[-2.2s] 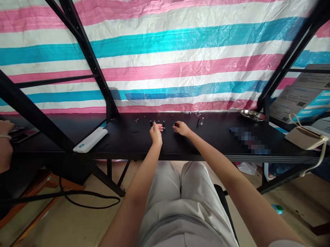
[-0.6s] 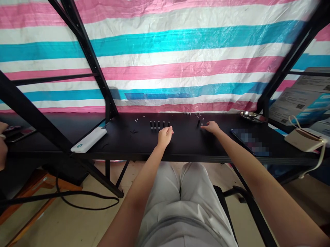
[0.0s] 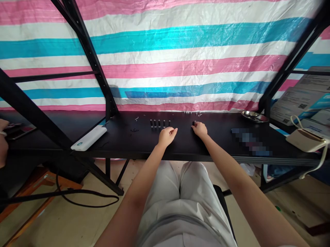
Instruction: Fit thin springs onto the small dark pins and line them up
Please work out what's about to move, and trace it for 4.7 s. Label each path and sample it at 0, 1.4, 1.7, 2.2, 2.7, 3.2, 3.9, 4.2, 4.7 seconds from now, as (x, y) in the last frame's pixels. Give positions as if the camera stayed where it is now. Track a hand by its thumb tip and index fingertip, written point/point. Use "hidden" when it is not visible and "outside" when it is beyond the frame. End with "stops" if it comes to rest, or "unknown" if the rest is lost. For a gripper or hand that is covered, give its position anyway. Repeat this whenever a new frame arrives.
small dark pin: (194, 123) (176, 128) (177, 128) (180, 130) (180, 129) (176, 122) stops
left hand: (177, 129)/(176, 134) (176, 130)/(177, 127) (176, 130)/(178, 128) (178, 132)/(179, 130) (179, 131)/(177, 128) (167, 127)/(169, 128) (179, 136)/(181, 134) stops
right hand: (192, 126)/(193, 127) (185, 129)/(185, 130) (187, 128)/(187, 129) (184, 132)/(182, 127) (182, 132)/(181, 130) (174, 125)/(174, 124) (185, 131)/(185, 128) (191, 134)/(191, 130) (192, 134)/(191, 131)

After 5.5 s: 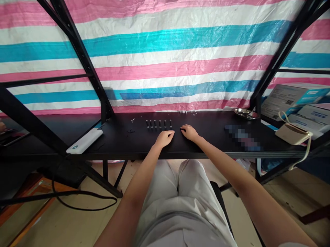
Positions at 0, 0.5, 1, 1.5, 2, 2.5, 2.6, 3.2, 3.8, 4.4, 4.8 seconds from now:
small dark pin: (170, 123) (170, 123) (172, 127) (172, 129) (172, 129) (171, 129) (171, 129) (171, 131) (169, 129) (172, 129) (194, 117)
left hand: (173, 133)/(176, 132) (165, 128)/(167, 131) (167, 129)/(168, 129) (170, 129)/(171, 128) (169, 129)/(170, 128) (169, 128)/(169, 132) (169, 128)/(169, 133) (170, 128)/(169, 135) (169, 130)/(169, 129) (171, 133)/(172, 128) (170, 133)/(172, 131)
right hand: (182, 130)/(179, 129) (170, 129)/(171, 127) (172, 131)/(173, 131) (176, 130)/(176, 130) (176, 130)/(176, 130) (177, 129)/(177, 130) (177, 129)/(177, 130) (175, 132)/(175, 131) (177, 130)/(177, 130) (175, 132)/(174, 132) (193, 121)/(193, 120)

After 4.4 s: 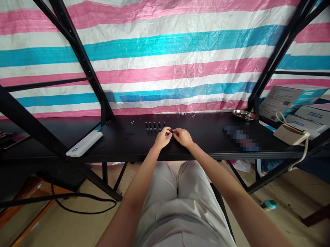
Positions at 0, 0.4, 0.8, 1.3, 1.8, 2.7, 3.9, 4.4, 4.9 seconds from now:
small dark pin: (164, 124) (164, 124) (164, 124) (164, 124) (164, 124) (164, 125) (174, 130) (172, 130) (170, 128)
small dark pin: (171, 131) (192, 119) (193, 121) stops
left hand: (171, 135)/(172, 130) (169, 135)/(171, 132) (169, 135)/(171, 134) (169, 135)/(171, 133) (169, 135)/(171, 134) (165, 130)/(162, 121) (174, 128)/(173, 129) (174, 127)/(173, 131) (172, 129)/(171, 128)
right hand: (174, 134)/(173, 133) (192, 122)/(192, 122) (194, 123)/(194, 122) (195, 124)/(195, 124) unknown

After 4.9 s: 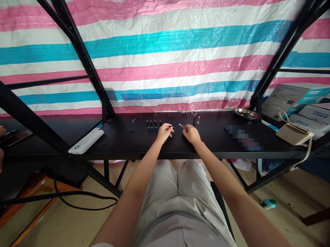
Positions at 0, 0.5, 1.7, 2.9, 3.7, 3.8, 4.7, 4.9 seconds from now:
small dark pin: (171, 127) (176, 131) (194, 121) stops
small dark pin: (160, 123) (160, 123) (160, 123) (160, 123) (160, 124) (162, 124) (175, 129) (175, 129)
left hand: (173, 128)/(172, 127) (177, 131)/(177, 130) (176, 131)/(176, 131) (176, 132)/(176, 131) (168, 127)/(157, 120) (168, 127)/(160, 120) (175, 129)/(176, 127) (175, 128)/(176, 128)
right hand: (184, 130)/(183, 129) (178, 133)/(178, 134) (194, 124)/(195, 124) (196, 126)/(199, 124) (198, 128)/(197, 128) (197, 127)/(196, 128) (180, 130)/(179, 129) (180, 130)/(179, 130)

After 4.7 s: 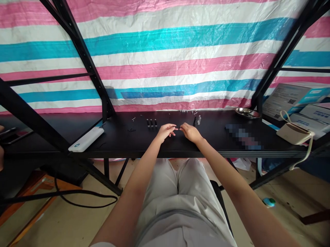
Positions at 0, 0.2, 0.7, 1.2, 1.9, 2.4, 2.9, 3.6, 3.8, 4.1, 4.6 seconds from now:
small dark pin: (175, 128) (175, 128) (173, 128) (172, 127) (171, 126) (172, 126) (176, 128) (195, 121) stops
right hand: (180, 129)/(180, 128) (180, 129)/(180, 129) (179, 129)/(180, 130) (179, 130)/(179, 130) (181, 128)/(181, 127) (181, 129)/(180, 127) (181, 129)/(180, 128) (193, 124)/(193, 124) stops

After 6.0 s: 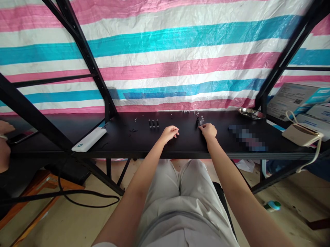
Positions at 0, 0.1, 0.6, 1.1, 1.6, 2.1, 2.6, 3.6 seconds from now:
small dark pin: (158, 123) (158, 123) (157, 123) (160, 122) (166, 125) (178, 129) stops
left hand: (178, 130)/(178, 131) (176, 129)/(177, 128) (165, 125)/(157, 119) (166, 126)/(159, 119) (168, 122)/(166, 123) (177, 129)/(178, 127) (177, 127)/(177, 127) (176, 126)/(176, 130)
right hand: (200, 127)/(202, 127) (200, 127)/(202, 128) (199, 126)/(199, 130) (199, 126)/(199, 130) (199, 124)/(198, 130) (184, 130)/(183, 128) stops

